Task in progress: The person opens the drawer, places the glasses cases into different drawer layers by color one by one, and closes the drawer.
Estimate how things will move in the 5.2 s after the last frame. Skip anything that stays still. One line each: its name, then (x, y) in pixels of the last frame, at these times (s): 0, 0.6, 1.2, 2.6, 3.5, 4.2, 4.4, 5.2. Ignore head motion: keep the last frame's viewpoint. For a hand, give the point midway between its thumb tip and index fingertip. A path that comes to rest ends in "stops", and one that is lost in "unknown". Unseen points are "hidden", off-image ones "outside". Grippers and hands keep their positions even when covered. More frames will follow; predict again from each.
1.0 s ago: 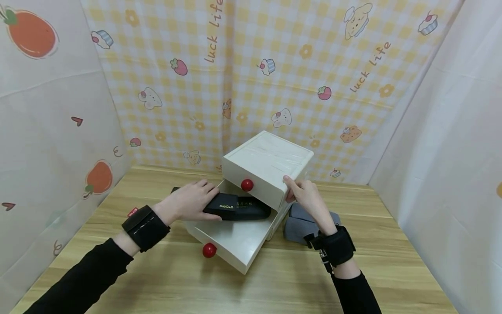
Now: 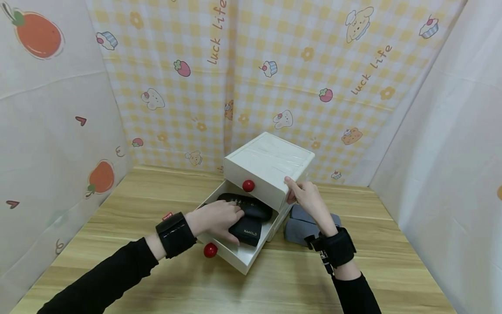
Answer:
white middle drawer with red knob: (226, 242) (226, 242) (226, 242) (233, 232) (249, 209) (253, 203) stops
left hand: (236, 232) (237, 235) (225, 235) (216, 239) (238, 212) (246, 205) (246, 204) (220, 167)

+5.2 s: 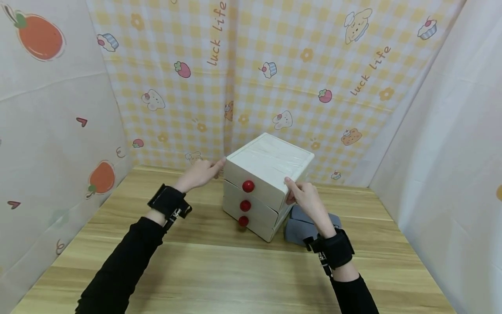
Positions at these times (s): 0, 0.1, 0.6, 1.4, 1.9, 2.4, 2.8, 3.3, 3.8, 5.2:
white bottom drawer with red knob: (249, 219) (249, 219) (249, 219) (247, 216) (246, 218) (246, 218) (243, 220) (241, 220) (239, 225) (231, 237)
left hand: (220, 167) (221, 164) (230, 161) stops
right hand: (284, 190) (284, 190) (284, 190) (243, 228) (241, 229) (240, 229) (239, 228) (235, 238) (229, 247) (214, 270)

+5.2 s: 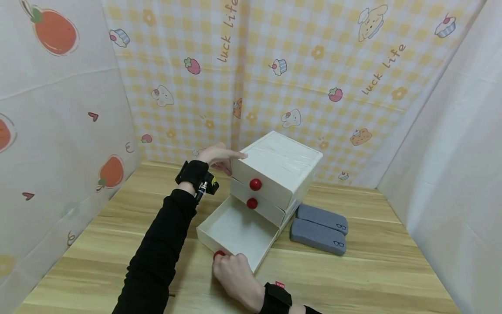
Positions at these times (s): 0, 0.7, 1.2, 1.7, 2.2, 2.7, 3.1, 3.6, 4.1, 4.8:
gray glasses case: (318, 237) (318, 237) (316, 235) (314, 235) (313, 235) (319, 225) (321, 226) (314, 235) (271, 234) (247, 225)
right hand: (220, 267) (280, 236) (304, 231) (303, 235) (299, 232) (305, 226) (309, 226) (300, 236) (257, 236) (230, 225)

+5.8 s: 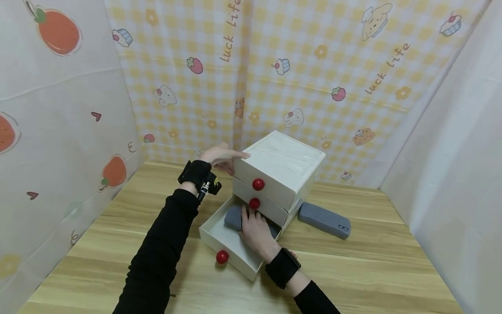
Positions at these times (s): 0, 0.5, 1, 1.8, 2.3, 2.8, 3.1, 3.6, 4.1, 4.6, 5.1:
gray glasses case: (325, 221) (325, 221) (325, 221) (325, 221) (324, 219) (320, 225) (321, 226) (321, 229) (327, 223) (329, 225) (320, 231)
right hand: (237, 220) (243, 216) (250, 226) (296, 216) (310, 216) (313, 222) (314, 223) (313, 225) (320, 219) (320, 223) (309, 231)

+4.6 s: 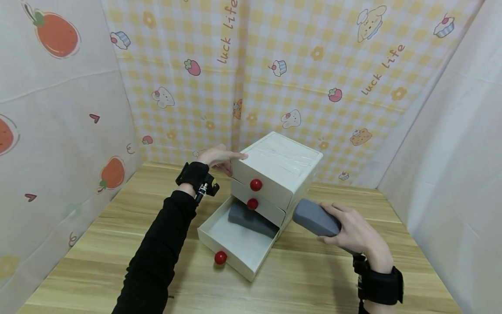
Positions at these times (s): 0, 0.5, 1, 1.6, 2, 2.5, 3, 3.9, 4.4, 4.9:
gray glasses case: (325, 225) (317, 230) (299, 234) (264, 229) (243, 229) (236, 232) (237, 232) (239, 227) stops
right hand: (317, 223) (306, 231) (289, 234) (256, 229) (234, 228) (224, 234) (223, 234) (209, 261) (212, 261) (215, 251)

